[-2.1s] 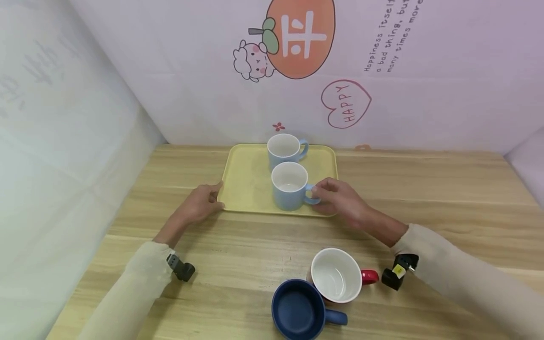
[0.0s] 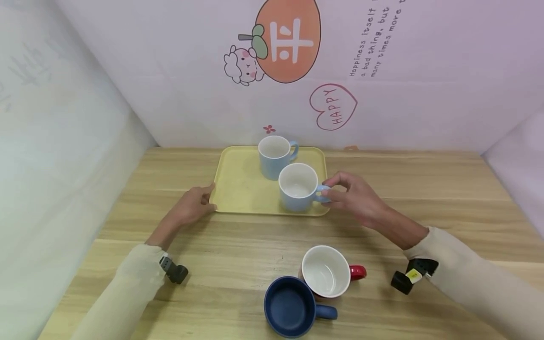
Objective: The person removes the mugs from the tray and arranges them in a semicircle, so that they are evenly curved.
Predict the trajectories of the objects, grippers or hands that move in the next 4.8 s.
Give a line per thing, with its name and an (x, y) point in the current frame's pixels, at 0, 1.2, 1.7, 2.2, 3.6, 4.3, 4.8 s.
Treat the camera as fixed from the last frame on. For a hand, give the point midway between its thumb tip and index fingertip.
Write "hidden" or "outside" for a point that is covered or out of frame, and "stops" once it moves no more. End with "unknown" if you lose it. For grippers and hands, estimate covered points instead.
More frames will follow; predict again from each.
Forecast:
light blue mug: (298, 187) (316, 207) (327, 213) (327, 218) (313, 228) stops
right hand: (330, 192) (348, 212) (358, 218) (360, 223) (346, 233) (350, 214) (335, 176)

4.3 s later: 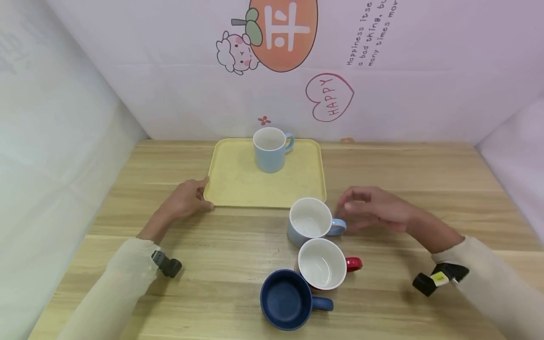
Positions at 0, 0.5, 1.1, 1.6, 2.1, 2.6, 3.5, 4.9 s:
right hand: (347, 207) (332, 169) (321, 151) (311, 141) (303, 132) (297, 132) (292, 135) (296, 144)

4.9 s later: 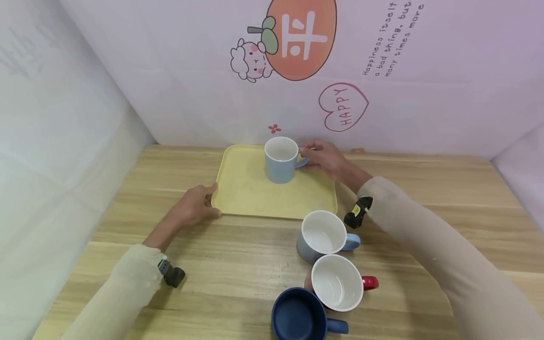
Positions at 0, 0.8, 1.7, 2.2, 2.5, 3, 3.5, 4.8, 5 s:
light blue mug: (281, 160) (283, 160) (288, 160) (291, 162) (292, 172) (289, 195) (285, 208) (283, 222) (282, 226)
right hand: (307, 152) (309, 154) (315, 154) (319, 156) (320, 166) (319, 186) (314, 196) (310, 208) (310, 210)

